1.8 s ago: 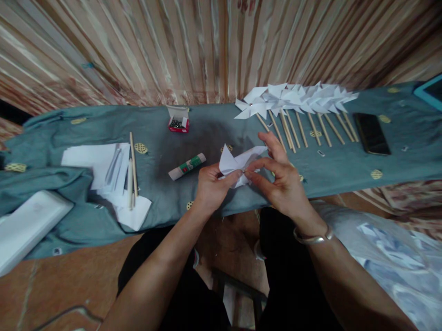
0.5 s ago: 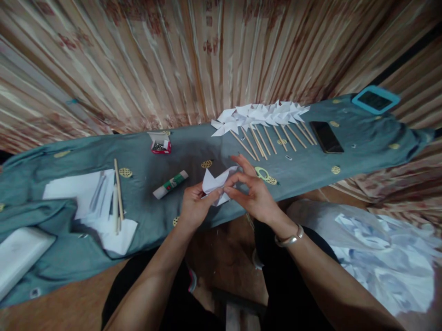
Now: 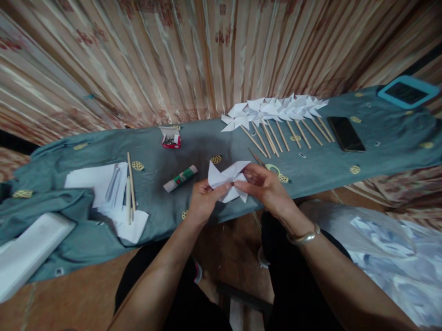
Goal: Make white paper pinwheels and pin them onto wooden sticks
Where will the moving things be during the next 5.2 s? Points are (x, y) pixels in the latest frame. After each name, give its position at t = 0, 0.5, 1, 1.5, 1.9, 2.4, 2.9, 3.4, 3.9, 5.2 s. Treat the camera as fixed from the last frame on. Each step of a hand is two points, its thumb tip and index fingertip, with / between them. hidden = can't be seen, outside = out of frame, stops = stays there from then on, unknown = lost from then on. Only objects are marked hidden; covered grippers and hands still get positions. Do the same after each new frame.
white paper pinwheel with a metal tack: (230, 180) (231, 183) (231, 184) (230, 183) (229, 184) (221, 188) (226, 184) (226, 186) (229, 186) (237, 214)
wooden stick: (131, 182) (131, 182) (131, 182) (131, 182) (131, 182) (131, 182) (131, 182) (130, 179) (132, 180) (233, 227)
left hand: (234, 184)/(230, 180) (235, 186)/(230, 184) (233, 185)/(229, 184) (233, 187)/(227, 182) (232, 188)/(227, 184) (225, 192)/(220, 186) (157, 177)/(164, 170) (135, 182)/(130, 172) (133, 182)/(129, 172) (236, 228)/(235, 225)
right hand: (234, 185)/(234, 168) (231, 187)/(237, 184) (230, 189)/(237, 183) (230, 189)/(235, 184) (229, 188)/(232, 187) (220, 194)/(221, 189) (226, 188)/(228, 183) (228, 189)/(231, 185) (232, 189)/(234, 185) (242, 214)/(241, 215)

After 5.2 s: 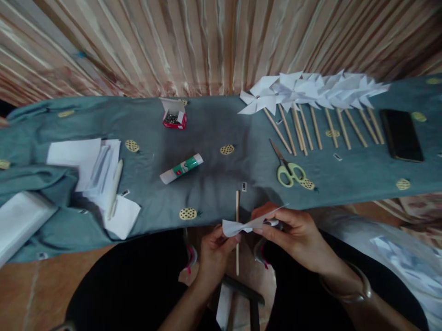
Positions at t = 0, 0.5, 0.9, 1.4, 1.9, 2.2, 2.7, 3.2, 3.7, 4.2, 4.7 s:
white paper pinwheel with a metal tack: (247, 226) (240, 213) (239, 212) (238, 212) (238, 210) (237, 206) (235, 203) (235, 204) (237, 204) (237, 204) (234, 192)
wooden stick: (238, 234) (236, 233) (237, 239) (238, 240) (238, 240) (239, 240) (240, 252) (239, 264) (241, 264) (241, 264) (237, 254)
left hand: (242, 236)/(241, 231) (238, 235)/(237, 232) (238, 237)/(239, 232) (238, 236)/(239, 233) (239, 238)/(239, 234) (243, 239)/(243, 231) (247, 246)/(242, 234) (250, 260)/(244, 241) (250, 262)/(244, 243) (252, 261)/(244, 241) (249, 249)/(242, 231)
right hand: (255, 228)/(253, 227) (252, 211)/(244, 208) (252, 212)/(243, 206) (249, 210)/(242, 206) (249, 207)/(243, 206) (244, 205)/(241, 204) (240, 202)/(237, 202) (240, 205)/(248, 205) (240, 204)/(247, 204) (241, 205)/(248, 203) (238, 193)/(242, 190)

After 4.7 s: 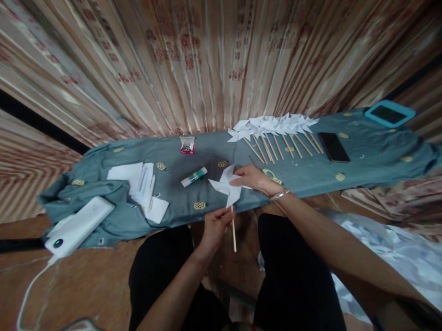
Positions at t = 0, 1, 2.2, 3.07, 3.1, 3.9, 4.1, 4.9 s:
white paper pinwheel with a metal tack: (228, 185) (241, 157) (240, 158) (235, 152) stops
wooden stick: (233, 220) (237, 186) (238, 187) (234, 182) (234, 181) (234, 178) stops
left hand: (238, 212)/(235, 209) (240, 183)/(241, 180) (241, 184)/(242, 182) (239, 181)/(236, 180) (239, 181)/(236, 180) (239, 178)/(235, 177) stops
right hand: (230, 184)/(233, 184) (242, 156)/(244, 155) (242, 155)/(241, 157) (247, 150)/(247, 158) (248, 150)/(248, 158) (245, 155)/(247, 162) (243, 157)/(244, 162) (248, 153)/(248, 156)

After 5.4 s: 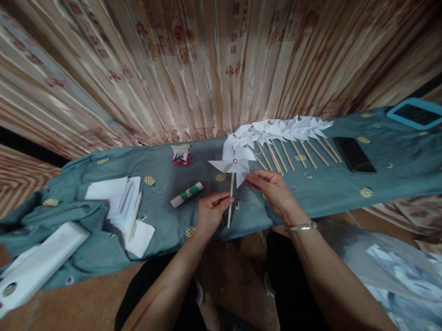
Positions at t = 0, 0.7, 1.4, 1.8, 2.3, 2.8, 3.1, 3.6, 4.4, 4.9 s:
left hand: (235, 199)/(232, 195) (235, 199)/(232, 195) (235, 199)/(232, 196) (233, 198)/(230, 194) (233, 198)/(231, 193) (237, 201)/(232, 196) (242, 205)/(237, 200) (241, 204)/(235, 198) (238, 201)/(233, 196) (238, 201)/(235, 196)
right hand: (245, 176)/(247, 180) (256, 167)/(257, 182) (250, 169)/(252, 172) (242, 175)/(246, 179) (236, 179)/(240, 184) (267, 162)/(266, 168) (263, 163)/(257, 163) (257, 169)/(257, 172) (251, 177)/(250, 179) (245, 181)/(243, 185)

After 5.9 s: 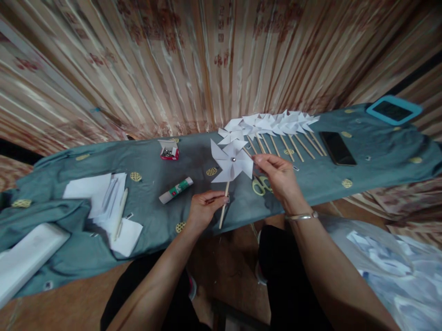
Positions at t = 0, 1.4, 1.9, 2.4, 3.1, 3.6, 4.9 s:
right hand: (255, 158)/(254, 159) (235, 170)/(235, 175) (247, 161)/(249, 173) (248, 162)/(248, 162) (242, 166)/(243, 168) (233, 171)/(233, 176) (246, 158)/(244, 165)

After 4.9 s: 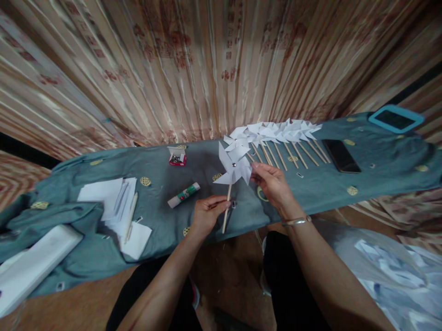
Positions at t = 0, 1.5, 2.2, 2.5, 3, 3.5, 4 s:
white paper pinwheel with a metal tack: (234, 165) (225, 160) (234, 164) (233, 165) (233, 164) (233, 164) (229, 162)
right hand: (253, 165)/(251, 171) (238, 175)/(236, 184) (250, 169)/(250, 173) (246, 171)/(248, 177) (243, 174)/(244, 180) (242, 176)/(241, 180) (250, 172)/(248, 182)

